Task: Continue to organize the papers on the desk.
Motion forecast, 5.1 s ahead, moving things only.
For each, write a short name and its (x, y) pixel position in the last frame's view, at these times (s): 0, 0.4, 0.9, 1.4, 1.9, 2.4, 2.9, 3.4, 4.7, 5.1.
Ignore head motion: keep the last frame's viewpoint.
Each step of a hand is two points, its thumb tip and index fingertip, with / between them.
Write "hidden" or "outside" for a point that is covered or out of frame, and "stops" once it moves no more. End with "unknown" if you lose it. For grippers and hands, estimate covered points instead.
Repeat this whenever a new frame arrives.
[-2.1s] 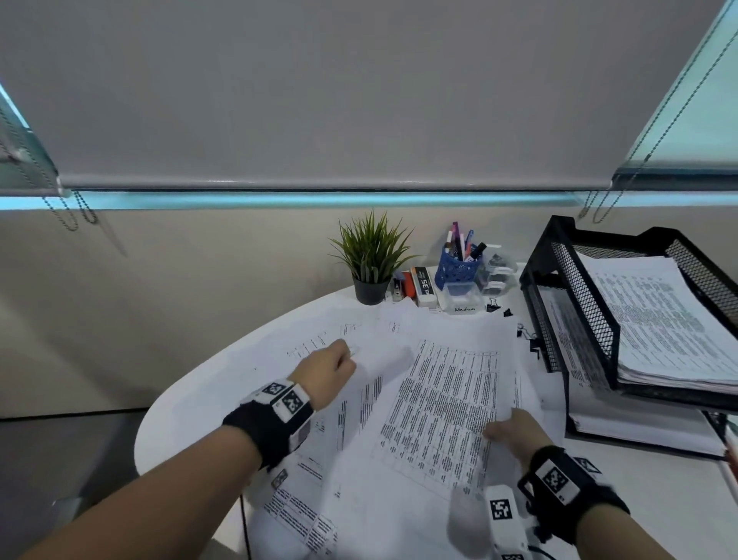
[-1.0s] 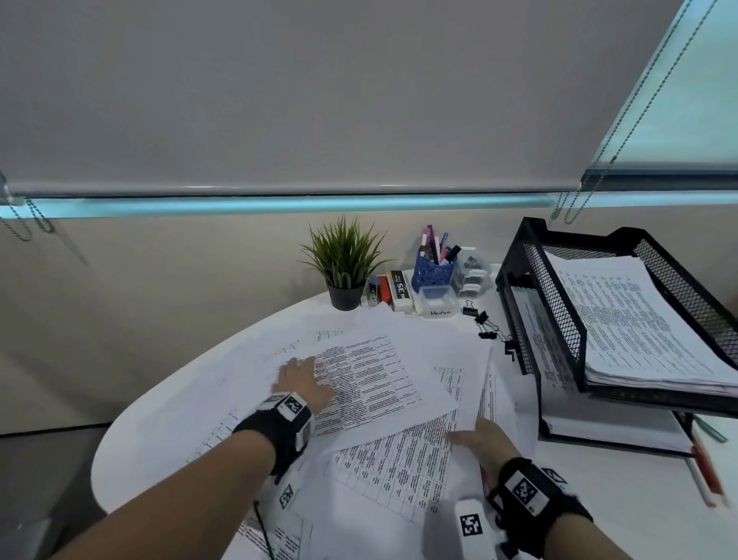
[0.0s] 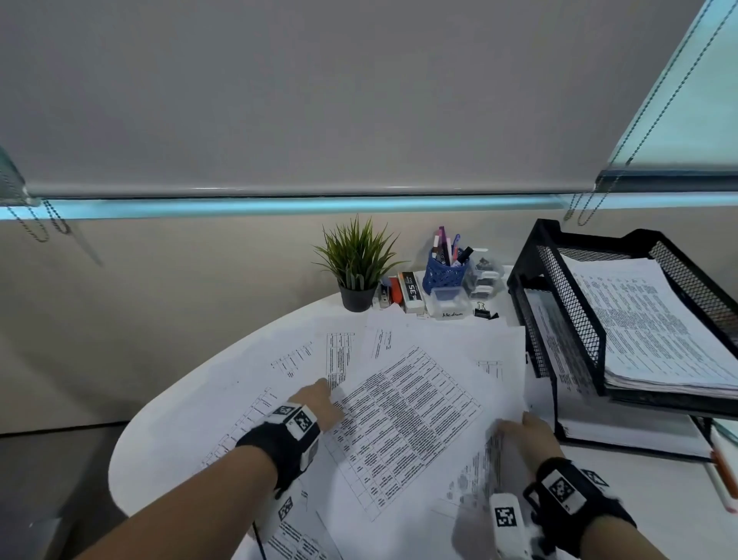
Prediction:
stack of printed papers: (475, 462) (430, 438) (416, 431) (426, 456) (435, 450) (416, 455) (405, 453) (383, 431) (383, 429) (370, 463)
printed sheet with table: (398, 425) (393, 426) (416, 431) (426, 456) (435, 450) (416, 455) (405, 453) (383, 431) (383, 429) (370, 463)
printed sheet with table: hidden hidden hidden hidden hidden hidden (497, 397) (489, 416) (528, 317) (425, 387)
left hand: (337, 412)/(327, 394) (331, 397)/(316, 399) (341, 400)/(322, 398) (330, 403)/(322, 394) (317, 402)/(320, 412) (336, 398)/(333, 419) (376, 427)/(356, 413) (345, 397)/(333, 393) (342, 390)/(310, 402) (325, 375)/(318, 392)
right hand: (494, 426)/(496, 426) (468, 422)/(471, 419) (460, 435)/(467, 421) (493, 454)/(489, 430) (513, 410)/(511, 406) (484, 419)/(481, 416) (474, 418)/(468, 410) (488, 426)/(479, 419) (626, 251)/(603, 249) (521, 379)/(520, 374)

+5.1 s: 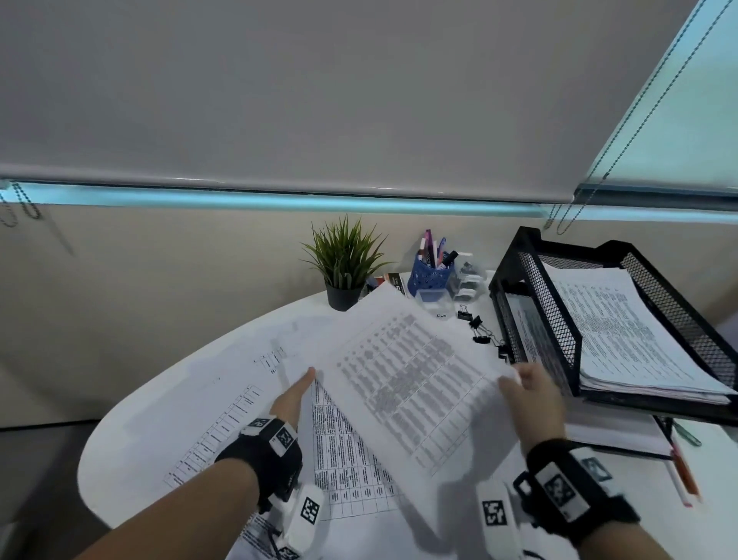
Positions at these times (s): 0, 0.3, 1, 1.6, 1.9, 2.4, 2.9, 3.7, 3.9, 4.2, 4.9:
stack of printed papers: (352, 462) (355, 449) (375, 423) (370, 419) (372, 418) (395, 427) (427, 387) (466, 395) (464, 399) (469, 395) (441, 386)
printed sheet with table: (409, 387) (382, 421) (375, 423) (370, 419) (371, 419) (394, 427) (426, 387) (465, 394) (463, 399) (468, 394) hidden
printed sheet with table: hidden hidden hidden hidden hidden (290, 361) (290, 361) (321, 386) (299, 374) (297, 338) (399, 395)
left hand: (309, 373)/(301, 390) (333, 396)/(304, 397) (326, 409)/(314, 395) (323, 411)/(304, 394) (326, 406)/(299, 392) (351, 411)/(337, 390) (350, 379)/(310, 354) (247, 312)/(263, 319) (240, 267)/(251, 277) (262, 213)/(270, 227) (357, 286)/(366, 296)
right hand: (502, 380)/(502, 374) (458, 432)/(461, 437) (465, 429)/(492, 427) (462, 433)/(488, 431) (488, 422)/(488, 416) (439, 431)/(440, 414) (473, 393)/(471, 371) (511, 398)/(512, 383) (511, 406)/(513, 390) (511, 392)/(512, 377) (473, 366)/(469, 369)

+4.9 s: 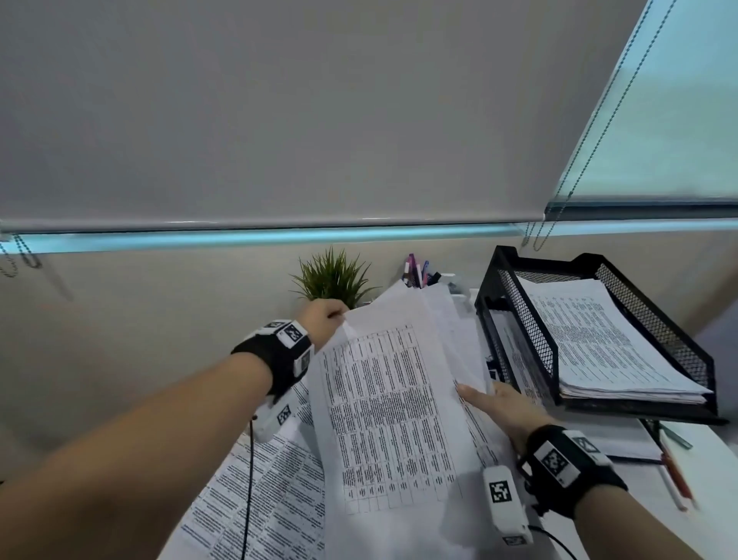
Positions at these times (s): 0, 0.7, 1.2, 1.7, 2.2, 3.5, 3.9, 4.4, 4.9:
stack of printed papers: (427, 404) (403, 379) (412, 302) (388, 335) (387, 345) (405, 344) (407, 346) (401, 345) (397, 341)
printed sheet with table: (386, 416) (402, 378) hidden hidden hidden hidden hidden hidden hidden
left hand: (342, 313)/(351, 321) (358, 368)/(348, 358) (363, 304)/(351, 289) (354, 322)/(330, 320) (358, 331)/(321, 345) (377, 348)/(367, 328) (374, 345)/(368, 325) (373, 341)/(365, 320) (371, 325)/(362, 315)
right hand: (456, 382)/(453, 385) (460, 360)/(459, 348) (458, 314)/(467, 301) (419, 341)/(436, 324) (423, 325)/(445, 318) (482, 252)/(489, 284) (493, 262)/(496, 288) (483, 261)/(471, 252) (437, 342)/(451, 326)

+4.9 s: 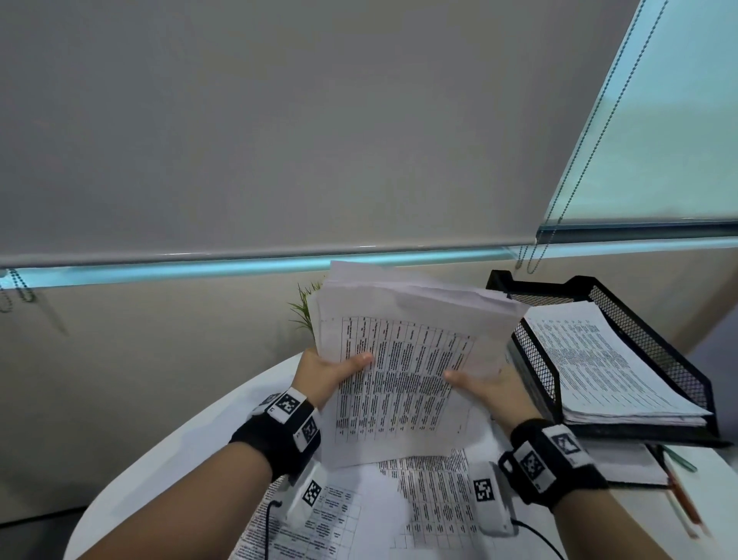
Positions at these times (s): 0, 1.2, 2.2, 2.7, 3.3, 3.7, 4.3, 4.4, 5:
stack of printed papers: (401, 372) (388, 384) (391, 383) (396, 388) (391, 385) (392, 393) stops
left hand: (374, 356)/(365, 346) (358, 331)/(347, 326) (352, 319)/(338, 300) (366, 375)/(357, 354) (356, 358)/(339, 343) (359, 365)/(348, 351) (362, 366)/(352, 352) (362, 365)/(352, 352) (358, 356)/(354, 353)
right hand: (441, 371)/(454, 354) (434, 351)/(449, 335) (446, 334)/(453, 315) (494, 304)/(460, 325) (477, 294)/(476, 285) (486, 306)/(493, 306) (472, 297)/(474, 297) (471, 299)/(474, 293) (482, 301)/(477, 297)

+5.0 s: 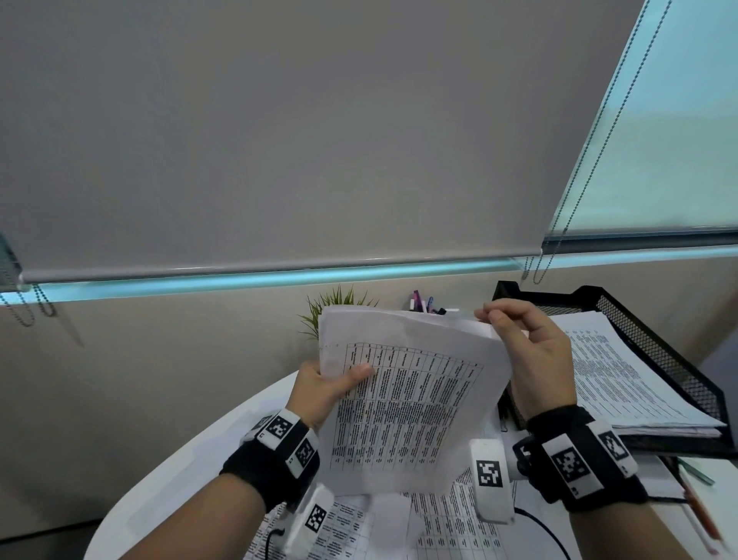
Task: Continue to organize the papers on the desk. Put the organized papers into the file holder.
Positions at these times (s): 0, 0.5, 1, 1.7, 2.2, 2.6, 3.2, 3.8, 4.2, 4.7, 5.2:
stack of printed papers: (406, 402) (401, 390) (399, 390) (398, 393) (397, 397) (396, 395) (396, 388) (434, 423) (471, 458) (564, 475) (620, 484)
left hand: (369, 367)/(365, 364) (363, 362)/(355, 357) (370, 401)/(357, 388) (372, 407)/(359, 385) (372, 406)/(360, 387) (364, 400)/(359, 387) (366, 420)/(356, 418) (391, 468)/(386, 439) (422, 490)/(413, 463) (527, 482)/(515, 463) (577, 495)/(577, 469)
right hand: (490, 312)/(484, 309) (430, 385)/(444, 365) (418, 408)/(442, 402) (429, 394)/(438, 378) (478, 323)/(466, 332) (456, 349)/(461, 326) (425, 418)/(431, 415) (465, 443)/(500, 431) (532, 509)/(528, 497) outside/(631, 518) (687, 497)/(668, 465)

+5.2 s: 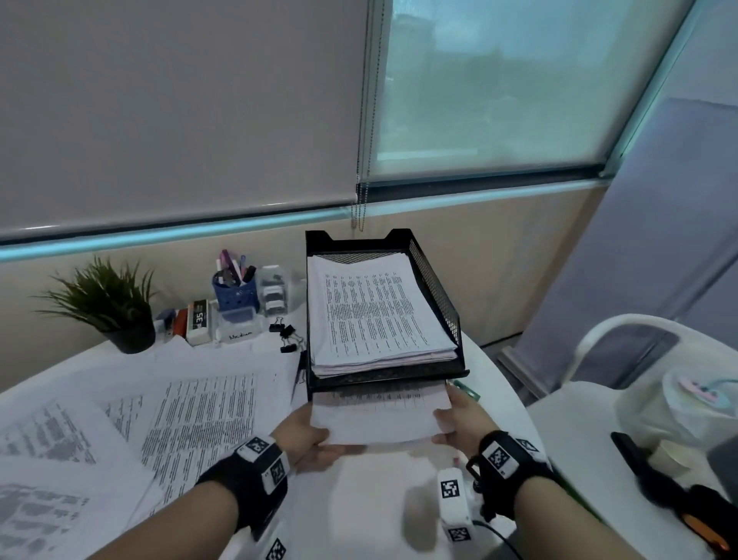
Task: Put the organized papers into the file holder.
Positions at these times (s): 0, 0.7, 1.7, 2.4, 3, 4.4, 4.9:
printed sheet with text columns: (40, 514) (40, 514) (6, 533) (149, 489) (205, 498) (251, 502) (236, 512)
printed sheet with text columns: (46, 436) (46, 436) (46, 436) (46, 436) (11, 462) (68, 482) (62, 491)
left hand: (330, 435)/(340, 410) (330, 415)/(318, 408) (67, 512)/(79, 494) (76, 529)/(103, 461) (88, 493)/(59, 448) (28, 499)/(8, 474) (18, 499)/outside
right hand: (434, 416)/(429, 391) (445, 408)/(438, 406) (224, 473)/(225, 465) (224, 497)/(264, 452) (228, 468)/(240, 478) (234, 472)/(255, 468) (231, 483)/(265, 452)

